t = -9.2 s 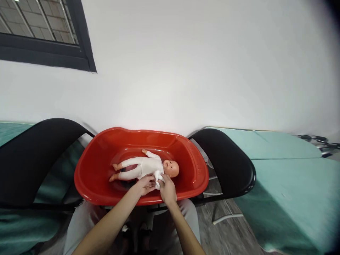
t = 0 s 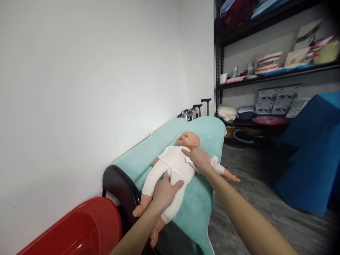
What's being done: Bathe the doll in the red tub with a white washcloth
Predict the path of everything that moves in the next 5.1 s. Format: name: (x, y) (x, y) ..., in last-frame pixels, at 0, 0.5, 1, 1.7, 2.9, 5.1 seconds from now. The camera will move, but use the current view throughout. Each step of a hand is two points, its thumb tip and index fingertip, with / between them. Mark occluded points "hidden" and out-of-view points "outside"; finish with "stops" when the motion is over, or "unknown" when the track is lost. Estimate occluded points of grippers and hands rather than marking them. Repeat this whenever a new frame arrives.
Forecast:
left hand: (182, 180)/(169, 169) (177, 180)/(165, 170) (165, 184)/(164, 176) (165, 222)/(162, 211) (165, 245)/(159, 215) unknown

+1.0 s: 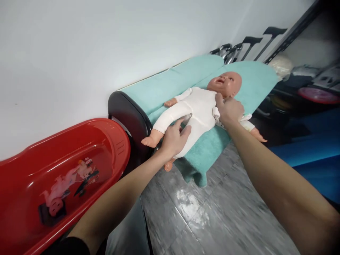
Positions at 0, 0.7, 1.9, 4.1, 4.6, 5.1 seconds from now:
baby doll with white body: (200, 108) (199, 107) (211, 103) hidden (75, 176) (74, 177)
white washcloth with cartoon print: (217, 115) (216, 115) (248, 111) hidden hidden outside
left hand: (190, 125)/(188, 118) (182, 156)/(182, 148) (181, 172)/(176, 150) unknown

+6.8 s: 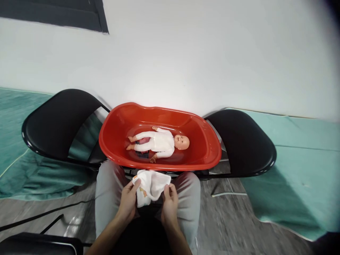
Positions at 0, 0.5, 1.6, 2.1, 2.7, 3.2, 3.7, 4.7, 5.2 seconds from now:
white washcloth with cartoon print: (151, 186) (152, 187) (172, 198) (181, 214) (157, 208) (150, 214) (137, 197) (156, 203) (155, 207)
left hand: (142, 179)/(143, 179) (145, 179)/(144, 176) (164, 191)/(155, 190) (168, 197)/(161, 193) (138, 205)/(137, 198) (127, 199)/(129, 193) (116, 185)/(119, 188) (156, 208)/(154, 206) (155, 217)/(157, 206)
right hand: (166, 184)/(164, 187) (166, 186)/(163, 188) (191, 193)/(187, 191) (202, 208)/(195, 205) (177, 207)/(174, 201) (169, 202)/(167, 199) (156, 191)/(159, 197) (172, 214)/(172, 207) (175, 210)/(174, 206)

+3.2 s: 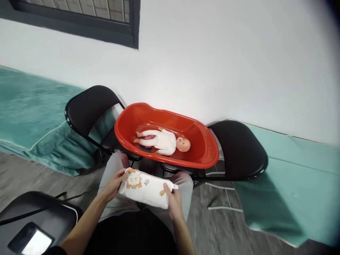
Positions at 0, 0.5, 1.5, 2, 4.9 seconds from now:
white washcloth with cartoon print: (147, 189) (138, 176) (152, 185) (151, 192) (209, 139)
left hand: (131, 172)/(132, 170) (123, 163)/(123, 167) (152, 187)/(150, 188) (150, 200)/(152, 192) unknown
right hand: (164, 183)/(163, 184) (155, 173)/(156, 180) (165, 192)/(166, 188) (168, 195)/(167, 193) (209, 143)/(205, 141)

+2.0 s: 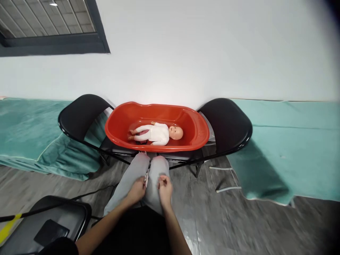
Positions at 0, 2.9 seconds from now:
white washcloth with cartoon print: (146, 179) (191, 121)
right hand: (159, 178)/(160, 177) (192, 124)/(189, 123)

